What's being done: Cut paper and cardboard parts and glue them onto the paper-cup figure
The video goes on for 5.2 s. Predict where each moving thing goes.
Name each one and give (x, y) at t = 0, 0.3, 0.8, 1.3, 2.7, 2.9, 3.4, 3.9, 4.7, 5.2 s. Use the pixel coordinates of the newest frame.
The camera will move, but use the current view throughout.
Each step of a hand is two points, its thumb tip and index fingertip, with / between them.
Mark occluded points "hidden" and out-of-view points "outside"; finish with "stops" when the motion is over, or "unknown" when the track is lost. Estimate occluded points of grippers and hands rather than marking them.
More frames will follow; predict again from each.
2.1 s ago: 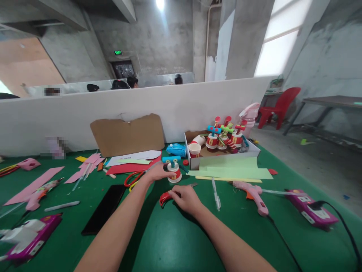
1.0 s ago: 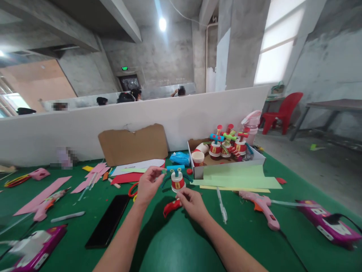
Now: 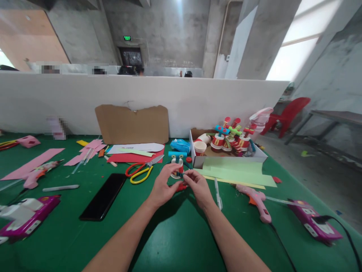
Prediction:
pink hot glue gun: (257, 199) (257, 199) (257, 199) (257, 199) (257, 199) (257, 199) (257, 199) (257, 199) (256, 200) (240, 188)
left hand: (180, 180)/(182, 168) (178, 176)/(180, 168) (181, 178)/(177, 175) (182, 180)/(179, 175) (182, 181)/(178, 176) (179, 177)/(177, 174) (182, 181)/(182, 173) (177, 174)/(178, 173) (177, 181)/(181, 177) (178, 179)/(181, 178)
right hand: (183, 176)/(184, 175) (181, 179)/(182, 175) (182, 180)/(181, 174) (182, 178)/(181, 173) (181, 181)/(179, 177) (181, 181)/(180, 173) (182, 180)/(180, 175) (185, 176)/(183, 175) (257, 208)/(266, 218) (243, 191)/(234, 193)

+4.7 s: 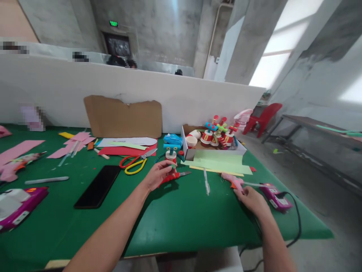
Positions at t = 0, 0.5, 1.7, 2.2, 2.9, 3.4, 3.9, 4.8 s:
pink hot glue gun: (236, 183) (224, 171) (196, 169) (197, 170) (197, 169) (197, 170) (197, 169) (204, 176)
right hand: (237, 189)/(243, 196) (227, 173)/(220, 176) (196, 174)/(196, 180) (196, 174)/(197, 179) (196, 174)/(198, 178) (195, 174)/(198, 180) (195, 173)/(198, 180) (202, 176)/(207, 187)

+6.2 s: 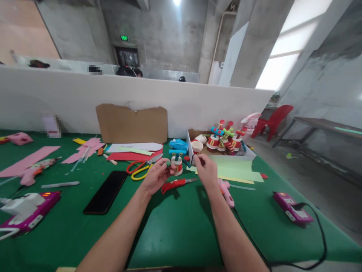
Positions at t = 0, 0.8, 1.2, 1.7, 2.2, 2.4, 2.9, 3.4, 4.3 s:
small dark green paper piece: (169, 164) (176, 140) (175, 142) (172, 142) (168, 139) (172, 143) (176, 146) (176, 147) (176, 151)
left hand: (168, 163)/(169, 162) (178, 138)/(175, 138) (177, 146)/(176, 144) (173, 141)/(172, 139) (170, 139)/(168, 137) (174, 145)/(172, 143) (175, 148)/(176, 147) stops
right hand: (197, 156)/(195, 162) (178, 158)/(181, 146) (177, 155)/(179, 148) stops

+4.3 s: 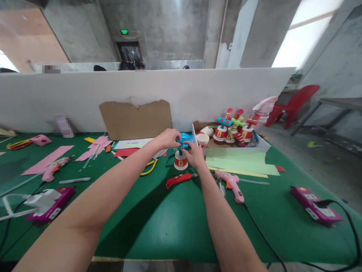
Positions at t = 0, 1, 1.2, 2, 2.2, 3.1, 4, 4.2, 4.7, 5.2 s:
left hand: (178, 144)/(179, 143) (179, 146)/(182, 138) (176, 142)/(178, 132) (178, 143)/(182, 141) (178, 141)/(181, 141) (180, 144)/(183, 145) stops
right hand: (182, 149)/(182, 143) (183, 149)/(182, 143) (182, 149)/(183, 141) (183, 147)/(185, 147) (183, 145)/(186, 151) stops

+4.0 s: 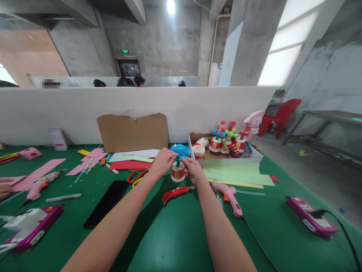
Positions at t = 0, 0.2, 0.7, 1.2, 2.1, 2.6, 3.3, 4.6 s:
left hand: (176, 155)/(180, 157) (175, 156)/(179, 157) (177, 157)/(179, 158) (177, 157)/(179, 158) (176, 155)/(179, 154) (162, 155)/(165, 151) (160, 168)/(163, 162) (178, 165)/(179, 164)
right hand: (180, 157)/(183, 163) (180, 157)/(183, 162) (180, 156)/(183, 163) (181, 157)/(184, 162) (183, 153)/(186, 163) (198, 150)/(194, 155) (176, 158)/(176, 155) (179, 159)/(174, 152)

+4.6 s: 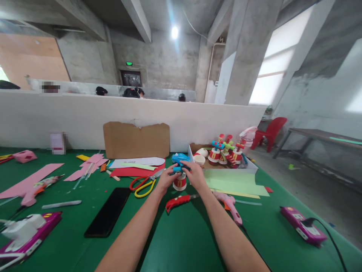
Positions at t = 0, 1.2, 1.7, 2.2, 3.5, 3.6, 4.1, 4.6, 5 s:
left hand: (182, 173)/(182, 172) (181, 172)/(183, 170) (180, 172)/(181, 171) (180, 172)/(181, 169) (175, 171)/(174, 171) (174, 171)/(173, 171) (170, 170)/(170, 167) (166, 173)/(167, 171) (176, 163)/(174, 165)
right hand: (183, 168)/(178, 161) (182, 171)/(179, 164) (182, 171)/(179, 165) (182, 171)/(179, 164) (197, 175)/(193, 176) (197, 175)/(192, 176) (195, 175)/(191, 177) (190, 178)/(187, 179) (190, 166)/(191, 167)

